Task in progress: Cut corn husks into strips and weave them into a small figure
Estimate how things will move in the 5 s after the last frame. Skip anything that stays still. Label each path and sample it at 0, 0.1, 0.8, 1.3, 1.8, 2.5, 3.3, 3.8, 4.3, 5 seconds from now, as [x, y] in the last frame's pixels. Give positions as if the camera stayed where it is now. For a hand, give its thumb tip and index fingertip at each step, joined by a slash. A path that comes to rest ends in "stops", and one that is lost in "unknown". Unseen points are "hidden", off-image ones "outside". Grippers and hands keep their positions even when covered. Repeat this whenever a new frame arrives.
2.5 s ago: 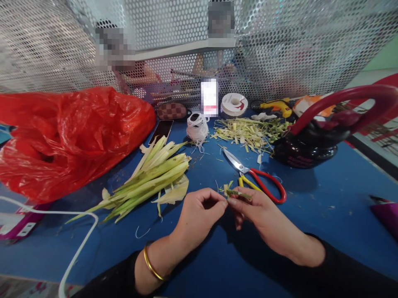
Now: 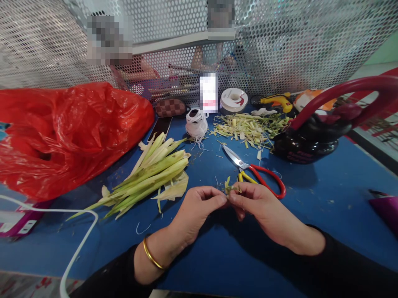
small woven corn husk figure: [229, 188] [230, 188] [228, 189] [229, 191] [220, 191] [221, 196] [220, 194] [213, 186] [202, 178] [188, 171]
left hand: [230, 198]/[228, 201] [231, 198]/[227, 201] [219, 200]/[223, 204] [226, 189]/[223, 189] [226, 193]/[219, 192] [227, 194]/[223, 199] [225, 187]/[221, 189] [221, 186]/[214, 194] [210, 175]/[204, 186] [199, 171]/[195, 172]
right hand: [226, 195]/[235, 205] [225, 194]/[235, 204] [224, 195]/[232, 204] [225, 196]/[230, 204] [225, 197]/[227, 197] [225, 197]/[228, 201] [221, 203]/[229, 208] [223, 203]/[230, 209] [236, 191]/[237, 195] [250, 181]/[245, 160]

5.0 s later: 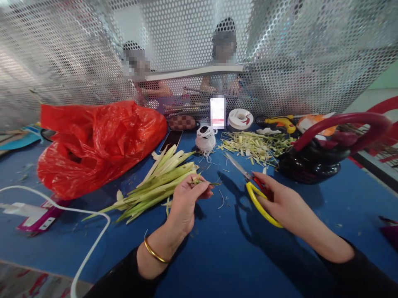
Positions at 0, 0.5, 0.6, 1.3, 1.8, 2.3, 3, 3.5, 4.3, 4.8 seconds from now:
small woven corn husk figure: [200, 181] [188, 177] [190, 177] [190, 179] [195, 183] [196, 184] [203, 184] [218, 197] [219, 202] [214, 200]
scissors with red and yellow handles: [251, 180] [244, 198] [243, 200] [237, 201] [237, 200] [238, 201] [246, 190] [243, 194] stops
left hand: [210, 182]/[205, 183] [199, 175]/[195, 176] [201, 177]/[197, 177] [202, 177]/[197, 178] [208, 182]/[201, 183] [208, 182]/[203, 183] [213, 182]/[209, 183] [231, 200]/[225, 202] [239, 207]/[234, 210] [233, 204]/[229, 206]
right hand: [257, 196]/[252, 176] [241, 223]/[237, 192] [240, 226]/[236, 194] [240, 227]/[234, 194] [237, 221]/[233, 194] [237, 218]/[233, 197] [251, 201]/[250, 188] [243, 206]/[238, 203] [237, 205]/[242, 216] [246, 206]/[245, 205]

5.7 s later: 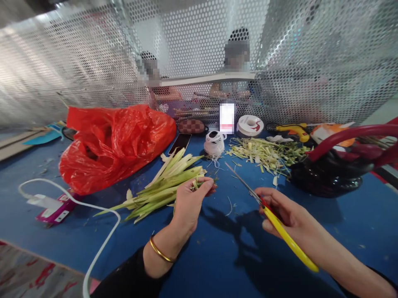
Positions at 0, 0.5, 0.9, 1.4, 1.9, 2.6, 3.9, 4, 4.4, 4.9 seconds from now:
small woven corn husk figure: [198, 183] [201, 188] [202, 189] [216, 200] [223, 209] [237, 206] [244, 208] [242, 208] [243, 210] [236, 207]
scissors with red and yellow handles: [261, 201] [252, 207] [253, 211] [254, 201] [249, 208] stops
left hand: [213, 180]/[212, 181] [218, 186]/[220, 186] [220, 186]/[221, 186] [236, 201]/[231, 205] [246, 217]/[237, 220] [250, 212]/[239, 219] [253, 219]/[246, 227] [252, 219]/[246, 227] [255, 218]/[245, 223] [253, 215]/[244, 218]
right hand: [255, 219]/[251, 195] [254, 225]/[244, 200] [255, 225]/[240, 205] [255, 212]/[254, 196] [251, 220]/[247, 222] [244, 221]/[243, 228] [247, 224]/[253, 230] [250, 224]/[254, 229] [246, 216]/[250, 222] [244, 219]/[246, 226]

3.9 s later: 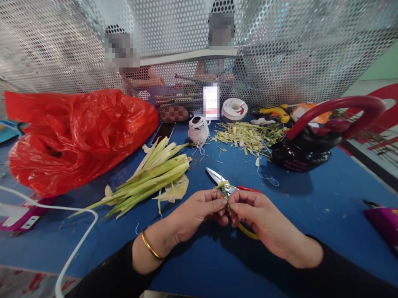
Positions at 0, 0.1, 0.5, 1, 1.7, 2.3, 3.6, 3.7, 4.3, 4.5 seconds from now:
small woven corn husk figure: [224, 191] [223, 192] [224, 194] [217, 192] [217, 192] [214, 189] [215, 191] [215, 191] [225, 201] [230, 202]
left hand: [232, 201]/[227, 210] [231, 201]/[227, 209] [234, 200]/[225, 205] [233, 197]/[225, 201] [231, 198]/[225, 201] [226, 194]/[222, 201] [226, 195]/[222, 202] [226, 195]/[222, 203] [234, 212]/[226, 218] [233, 215]/[227, 219]
right hand: [227, 206]/[232, 211] [229, 206]/[234, 210] [225, 199]/[231, 204] [224, 202]/[227, 208] [228, 201]/[228, 209] [222, 206]/[225, 211] [228, 204]/[230, 214] [227, 205]/[229, 214] [227, 203]/[222, 197] [225, 203]/[228, 206]

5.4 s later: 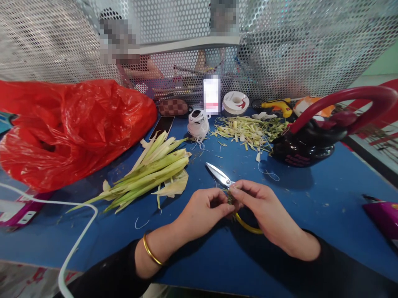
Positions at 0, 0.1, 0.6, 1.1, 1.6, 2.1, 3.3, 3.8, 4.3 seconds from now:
small woven corn husk figure: [230, 197] [231, 197] [227, 206] [227, 194] [226, 198] [225, 199] [224, 192] [223, 202] [216, 192]
left hand: [235, 207]/[228, 211] [237, 206]/[229, 208] [240, 202]/[233, 211] [233, 192]/[232, 199] [225, 186]/[224, 193] [227, 188]/[224, 194] [230, 190]/[224, 192] [229, 190]/[224, 195] [219, 181]/[214, 184]
right hand: [228, 188]/[232, 198] [229, 187]/[232, 197] [228, 189]/[234, 202] [236, 180]/[231, 192] [227, 189]/[229, 196] [227, 189]/[230, 199] [224, 193]/[228, 199] [227, 192]/[229, 201] [243, 201]/[236, 187]

